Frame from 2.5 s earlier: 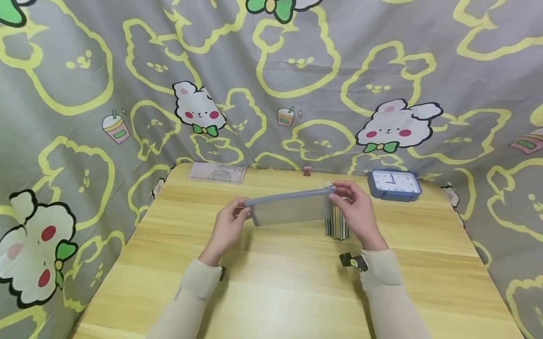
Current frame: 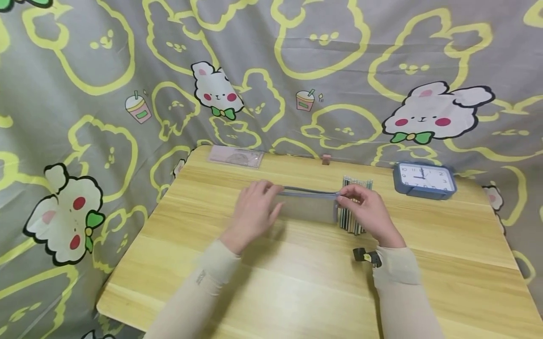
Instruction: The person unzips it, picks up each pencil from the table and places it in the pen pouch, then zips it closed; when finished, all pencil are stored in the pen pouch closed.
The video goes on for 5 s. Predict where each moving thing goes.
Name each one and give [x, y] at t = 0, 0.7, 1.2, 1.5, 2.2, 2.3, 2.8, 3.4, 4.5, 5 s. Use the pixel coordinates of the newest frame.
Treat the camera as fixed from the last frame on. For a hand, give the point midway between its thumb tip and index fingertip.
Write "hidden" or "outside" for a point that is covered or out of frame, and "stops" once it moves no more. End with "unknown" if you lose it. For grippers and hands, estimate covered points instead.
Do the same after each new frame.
gray mesh zipper pen pouch: [304, 206] [302, 199] [300, 216] [303, 220] [302, 215] [303, 214] [307, 213] [303, 210] [304, 215] [305, 215]
left hand: [283, 196] [306, 203] [291, 215] [294, 219] [272, 204] [273, 203] [288, 207] [286, 209] [288, 210] [289, 212]
right hand: [340, 198] [341, 198] [327, 195] [311, 206] [339, 206] [339, 206] [335, 208] [371, 198] [373, 219] [370, 207]

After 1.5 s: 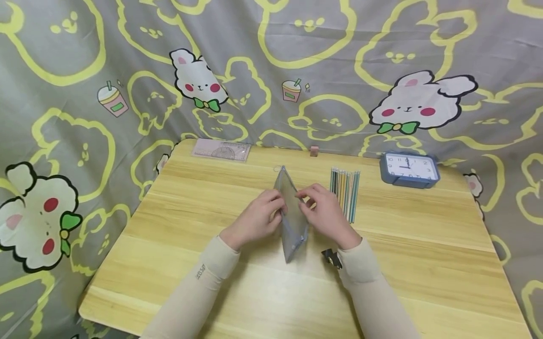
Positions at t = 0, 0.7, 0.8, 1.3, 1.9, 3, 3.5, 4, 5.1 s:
teal pencil: hidden hidden hidden hidden [358, 196] [356, 200] [356, 195] [314, 204] [297, 210]
left hand: [282, 214] [260, 200] [261, 199] [276, 201] [274, 204] [276, 205] [277, 207] [278, 208] [285, 212]
right hand: [299, 201] [327, 199] [327, 199] [323, 201] [359, 190] [360, 210] [358, 199] [316, 206] [300, 205]

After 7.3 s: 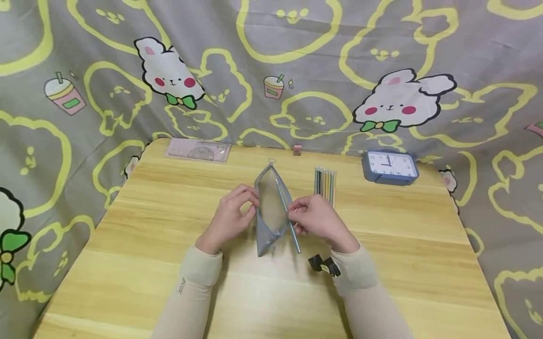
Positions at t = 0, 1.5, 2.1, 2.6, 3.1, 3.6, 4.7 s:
orange-yellow pencil: [334, 192] [334, 192] [334, 192] [335, 203] [313, 199] [283, 218] [277, 212]
right hand: [289, 216] [318, 185] [337, 193] [338, 207] [315, 193] [283, 212] [277, 208]

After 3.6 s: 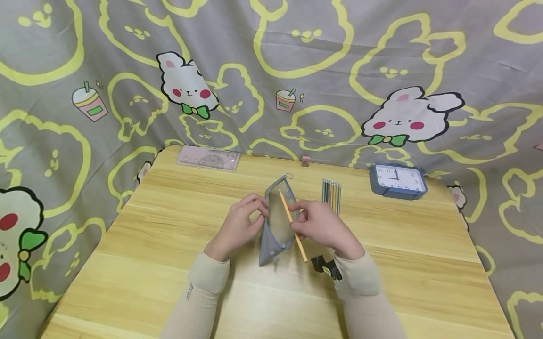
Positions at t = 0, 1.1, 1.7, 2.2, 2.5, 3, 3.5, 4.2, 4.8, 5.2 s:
orange-yellow pencil: [294, 226] [288, 220] [283, 216] hidden hidden hidden hidden hidden hidden hidden
teal-blue pencil: [339, 202] [339, 202] [339, 202] [339, 202] [339, 202] [339, 202] [344, 214] [303, 228] [285, 223] [283, 219]
right hand: [293, 220] [286, 216] [282, 214] [331, 194] [348, 200] [342, 206] [346, 218] [304, 220] [287, 223] [284, 220]

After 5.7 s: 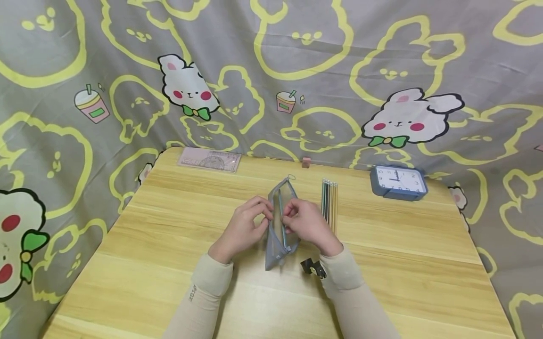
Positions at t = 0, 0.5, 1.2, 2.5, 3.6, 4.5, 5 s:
pale yellow pencil: [335, 208] [335, 208] [335, 208] [323, 203] [289, 228] [280, 221] hidden
right hand: [283, 219] [321, 200] [340, 206] [328, 211] [296, 235] [286, 223] [312, 208]

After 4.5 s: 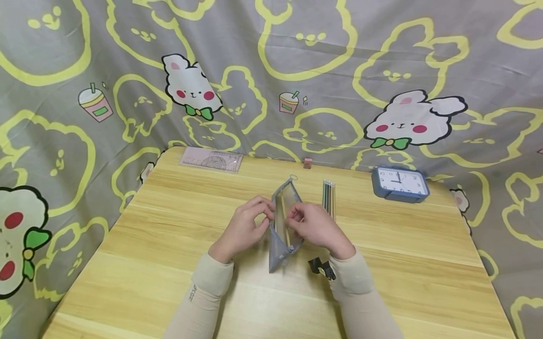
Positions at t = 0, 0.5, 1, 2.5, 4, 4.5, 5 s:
pale yellow pencil: [334, 205] [334, 205] [334, 205] [331, 213] [291, 220] [285, 220] hidden
right hand: [288, 223] [314, 208] [333, 201] [333, 210] [289, 218] [286, 218] [284, 226]

